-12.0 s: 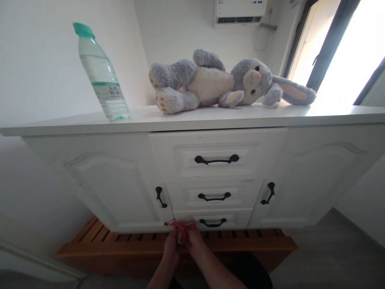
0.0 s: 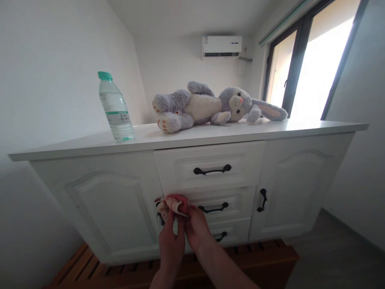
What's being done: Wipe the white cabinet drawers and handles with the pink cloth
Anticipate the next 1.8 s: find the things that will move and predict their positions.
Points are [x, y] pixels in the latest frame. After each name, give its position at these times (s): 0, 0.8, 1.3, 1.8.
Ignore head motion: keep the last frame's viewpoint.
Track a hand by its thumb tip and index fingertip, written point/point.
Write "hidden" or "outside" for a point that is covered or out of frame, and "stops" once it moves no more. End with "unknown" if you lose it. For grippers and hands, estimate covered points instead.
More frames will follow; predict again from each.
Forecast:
pink cloth: [174, 206] [236, 205] [187, 220] [223, 199]
left hand: [179, 218]/[174, 207] [244, 218]/[238, 204] [196, 226]/[195, 228] [223, 207]/[226, 202]
right hand: [179, 207]/[174, 203] [241, 207]/[237, 203] [198, 218]/[195, 219] [227, 205]/[225, 204]

